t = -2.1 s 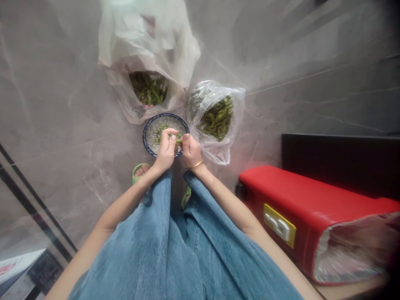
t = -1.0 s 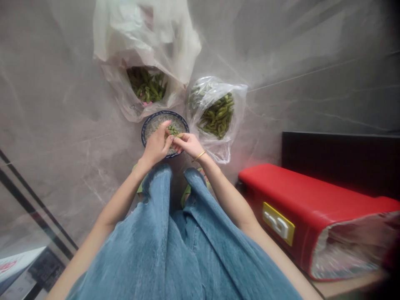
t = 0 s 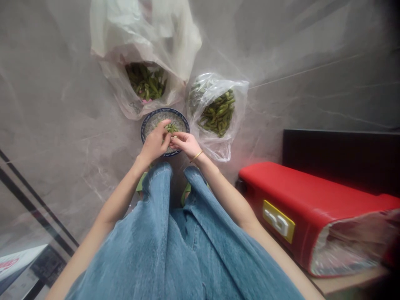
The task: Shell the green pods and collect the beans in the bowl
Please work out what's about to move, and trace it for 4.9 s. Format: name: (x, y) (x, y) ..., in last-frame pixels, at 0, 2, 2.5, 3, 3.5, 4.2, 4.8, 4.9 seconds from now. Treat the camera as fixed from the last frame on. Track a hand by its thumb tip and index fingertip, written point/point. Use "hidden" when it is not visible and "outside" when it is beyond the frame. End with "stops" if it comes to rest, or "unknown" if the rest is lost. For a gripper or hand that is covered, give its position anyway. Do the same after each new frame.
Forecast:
green bean pod: hidden hidden (213, 121) (187, 132) (180, 135) (173, 144) (172, 129) (171, 132)
right hand: (169, 138)/(170, 136) (204, 126)/(202, 122) (208, 121)/(210, 120) (187, 125)/(187, 137) (181, 133)/(181, 142) (169, 144)/(172, 147) (173, 129)/(169, 138) (174, 131)/(172, 138)

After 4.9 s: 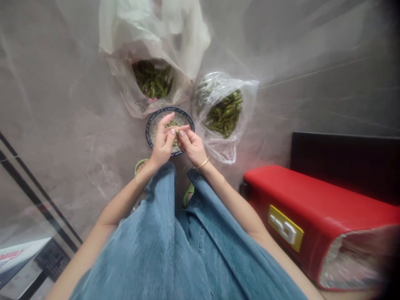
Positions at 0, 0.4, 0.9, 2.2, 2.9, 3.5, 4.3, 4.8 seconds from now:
left hand: (175, 130)/(175, 113) (173, 137)/(168, 117) (173, 134)/(166, 113) (175, 141)/(173, 118) (171, 139)/(177, 123) (172, 132)/(173, 117) (179, 130)/(182, 110) (174, 139)/(171, 124)
right hand: (180, 130)/(178, 137) (175, 137)/(177, 144) (176, 131)/(175, 143) (172, 132)/(179, 146) (171, 134)/(177, 148) (171, 137)/(179, 146) (184, 123)/(174, 128) (174, 131)/(173, 132)

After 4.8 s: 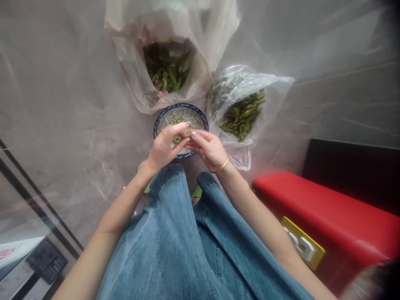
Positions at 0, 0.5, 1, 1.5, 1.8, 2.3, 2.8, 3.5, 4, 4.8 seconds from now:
left hand: (189, 141)/(187, 124) (187, 138)/(182, 120) (187, 139)/(188, 124) (190, 135)/(184, 118) (190, 135)/(183, 118) (186, 134)/(183, 118) (184, 132)/(180, 117) (191, 134)/(186, 119) (174, 129)/(177, 115) (202, 125)/(202, 113)
right hand: (190, 132)/(187, 133) (192, 134)/(187, 132) (193, 133)/(189, 133) (188, 140)/(188, 126) (191, 138)/(186, 130) (187, 142)/(184, 135) (186, 141)/(185, 133) (190, 134)/(189, 137) (191, 105)/(191, 95) (257, 109)/(260, 104)

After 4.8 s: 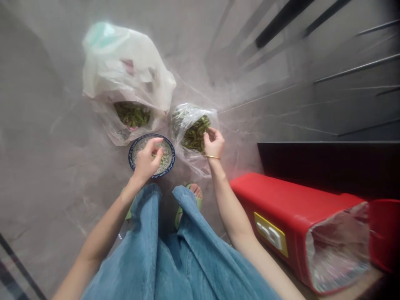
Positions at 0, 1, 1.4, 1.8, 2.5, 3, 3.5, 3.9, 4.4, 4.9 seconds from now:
green bean pod: (207, 132) (161, 163) (159, 156) (155, 162) (156, 162) (153, 164) (155, 162) (163, 161) stops
left hand: (163, 149)/(162, 141) (160, 168)/(163, 159) (153, 156)/(157, 153) (150, 155)/(148, 150) (151, 154)/(151, 148) (147, 152)/(151, 145) (153, 155)/(152, 145) (142, 133)/(131, 116) (163, 163)/(164, 150) (162, 161)/(164, 152)
right hand: (203, 132)/(206, 128) (155, 156)/(160, 157) (159, 156)/(160, 149) (157, 167)/(157, 160) (159, 168)/(159, 161) (151, 165)/(158, 171) (155, 164)/(160, 169) (163, 156)/(157, 157) (164, 158)/(161, 153) (161, 153)/(164, 153)

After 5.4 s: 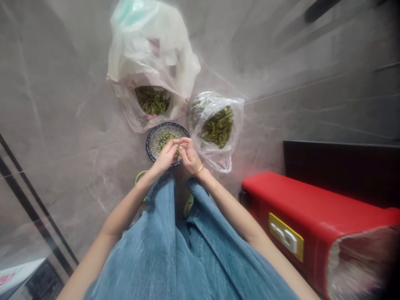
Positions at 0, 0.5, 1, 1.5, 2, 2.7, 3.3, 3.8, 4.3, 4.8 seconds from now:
green bean pod: (179, 149) (178, 146) (176, 144) (176, 146) (174, 150) (176, 147) (176, 139) (178, 142) (178, 143) (177, 147)
left hand: (180, 144)/(181, 144) (176, 141)/(179, 139) (175, 145)/(176, 136) (177, 146)/(175, 139) (170, 141)/(169, 138) (154, 102)/(146, 95) (175, 136)/(167, 127) (177, 137)/(169, 128) (177, 141)/(170, 134) (178, 147)/(177, 137)
right hand: (176, 147)/(179, 143) (179, 140)/(181, 139) (177, 145)/(181, 140) (176, 145)/(181, 143) (175, 146)/(178, 144) (177, 147)/(178, 140) (177, 143)/(181, 139) stops

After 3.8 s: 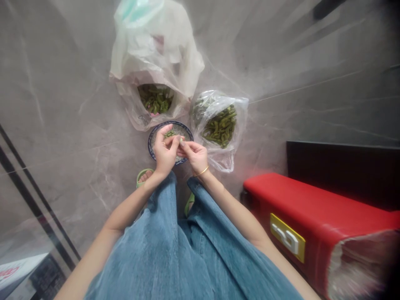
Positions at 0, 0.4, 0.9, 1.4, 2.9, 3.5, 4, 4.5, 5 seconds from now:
green bean pod: hidden hidden hidden hidden (205, 137) (182, 149) (180, 144) (176, 147) (173, 147)
left hand: (179, 136)/(172, 127) (180, 140)/(173, 133) (181, 145)/(180, 136) (165, 111)/(159, 94) (188, 141)/(189, 124) (182, 153)/(185, 141) (177, 145)/(178, 141) (171, 141)/(171, 135) (169, 141)/(170, 138)
right hand: (180, 142)/(179, 144) (183, 141)/(180, 143) (181, 142)/(179, 143) (200, 134)/(199, 128) (206, 140)/(209, 141) (181, 147)/(186, 157) (181, 145)/(180, 154) (176, 146)/(174, 150) (173, 149)/(172, 146)

